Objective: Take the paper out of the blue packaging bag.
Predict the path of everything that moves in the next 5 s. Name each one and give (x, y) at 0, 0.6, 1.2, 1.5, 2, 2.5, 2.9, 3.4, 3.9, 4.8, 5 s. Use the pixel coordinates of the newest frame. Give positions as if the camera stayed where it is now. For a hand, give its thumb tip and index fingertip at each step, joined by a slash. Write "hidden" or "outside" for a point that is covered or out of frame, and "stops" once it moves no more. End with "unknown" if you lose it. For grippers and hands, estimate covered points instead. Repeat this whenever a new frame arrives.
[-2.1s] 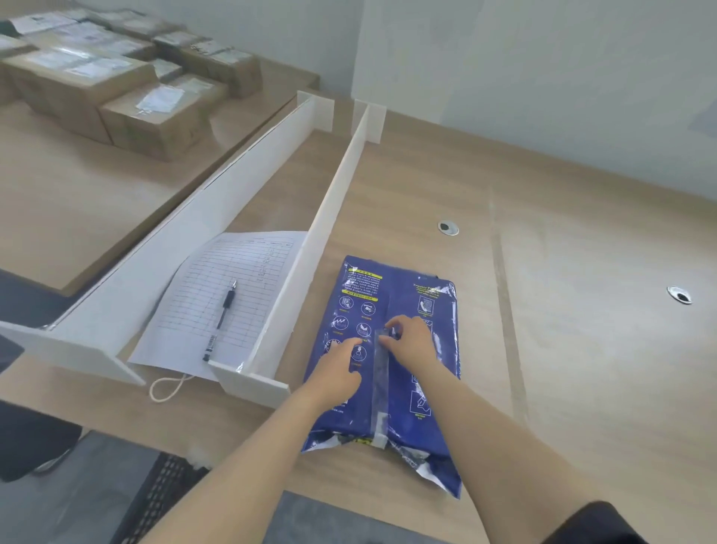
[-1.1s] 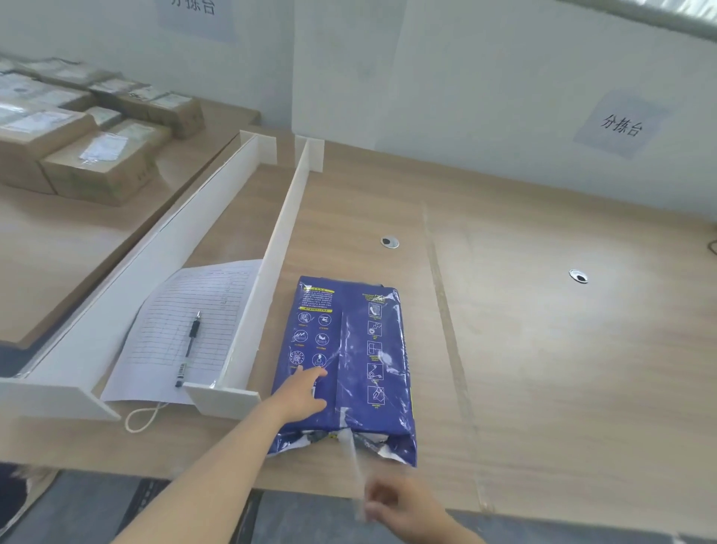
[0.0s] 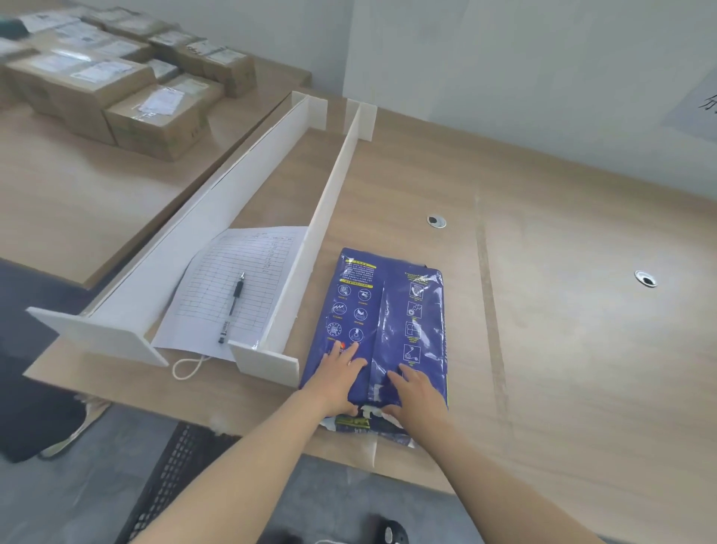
blue plastic packaging bag: (379, 340) (385, 345) (390, 339) (390, 337) (389, 338) (390, 338) (390, 338) (390, 338) (394, 352) (426, 303) (426, 303)
stack of blank white paper: hidden (433, 361) (433, 361) (418, 339) (421, 338) (431, 333) (436, 327) (444, 334) (452, 392) (683, 264) outside
left hand: (358, 409)/(364, 358) (363, 396)/(367, 357) (296, 396)/(311, 379) (304, 408)/(309, 385) (342, 396)/(352, 360) (346, 383)/(355, 359) (347, 374)/(348, 365) (357, 330)/(362, 344) (347, 327)/(334, 371) (482, 217)/(488, 222) (670, 183)/(621, 165)
right hand: (383, 402)/(386, 367) (478, 364)/(469, 345) (399, 395)/(390, 369) (397, 395)/(388, 363) (399, 450)/(401, 416) (392, 396)/(387, 365) (402, 384)/(388, 374) (412, 381)/(388, 356) (448, 340)/(419, 316) (711, 226)/(607, 255) (667, 291)/(583, 307)

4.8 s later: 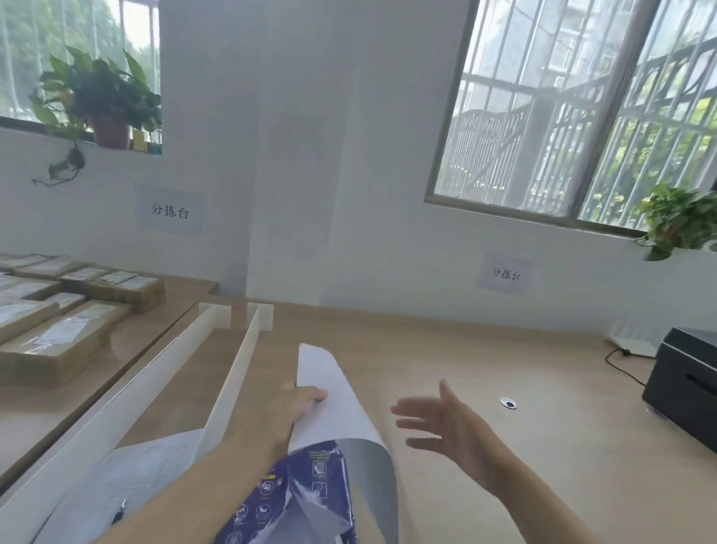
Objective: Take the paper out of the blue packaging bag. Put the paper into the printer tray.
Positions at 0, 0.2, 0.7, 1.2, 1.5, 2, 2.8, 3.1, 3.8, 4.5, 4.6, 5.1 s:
stack of blank white paper: (342, 424) (408, 388) (603, 455) outside outside outside outside outside outside outside outside outside
left hand: (326, 397)/(330, 400) (396, 365)/(387, 353) (563, 422)/(552, 397) outside outside outside outside outside outside outside outside outside
right hand: (430, 381)/(396, 407) (450, 421)/(416, 445) (678, 449)/(657, 420) outside outside outside outside outside outside outside outside outside

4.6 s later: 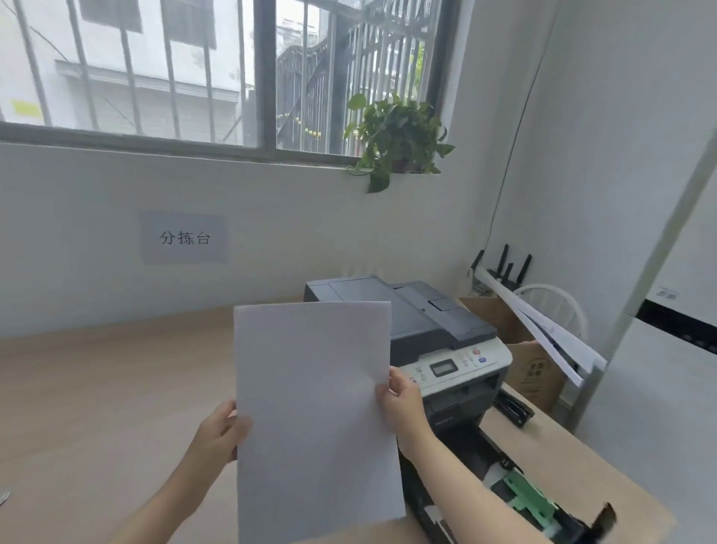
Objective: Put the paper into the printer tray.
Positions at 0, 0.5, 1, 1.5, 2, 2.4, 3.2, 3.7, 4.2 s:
stack of blank white paper: (317, 417) (417, 452) (545, 467) (553, 502) (516, 498) (511, 498) (496, 486) (488, 484) (486, 487)
left hand: (260, 410)/(266, 406) (368, 454)/(369, 433) (505, 512)/(496, 489) (490, 529)/(502, 517) (461, 537)/(479, 517) (469, 541)/(479, 521) (451, 506)/(442, 500) (441, 496)/(432, 492) (441, 535)/(432, 520)
right hand: (376, 385)/(364, 371) (468, 415)/(458, 394) (549, 442)/(535, 423) (560, 462)/(545, 463) (537, 473)/(525, 472) (534, 475)/(517, 470) (511, 467)/(493, 458) (506, 463)/(483, 445) (534, 504)/(508, 484)

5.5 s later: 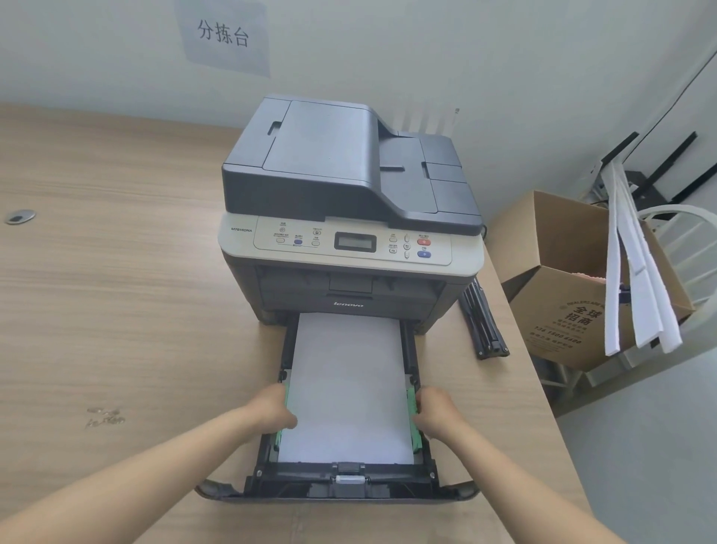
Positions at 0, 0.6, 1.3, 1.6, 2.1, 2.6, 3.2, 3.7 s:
stack of blank white paper: (348, 386) (348, 386) (344, 347) (344, 339) (346, 320) hidden hidden hidden
black printer paper tray: (348, 409) (346, 408) (345, 366) (344, 362) (347, 338) (346, 330) (343, 321) (342, 323)
left hand: (293, 420)/(292, 405) (304, 514)/(335, 468) (283, 391)/(310, 385) (269, 406)/(277, 357) (277, 346)/(233, 288) (277, 330)/(250, 292) (278, 312)/(247, 288) (272, 301)/(245, 278)
right hand: (426, 416)/(417, 410) (367, 510)/(343, 464) (377, 400)/(360, 376) (401, 410)/(415, 346) (408, 358)/(440, 305) (412, 336)/(439, 303) (412, 322)/(445, 303) (512, 227)/(512, 215)

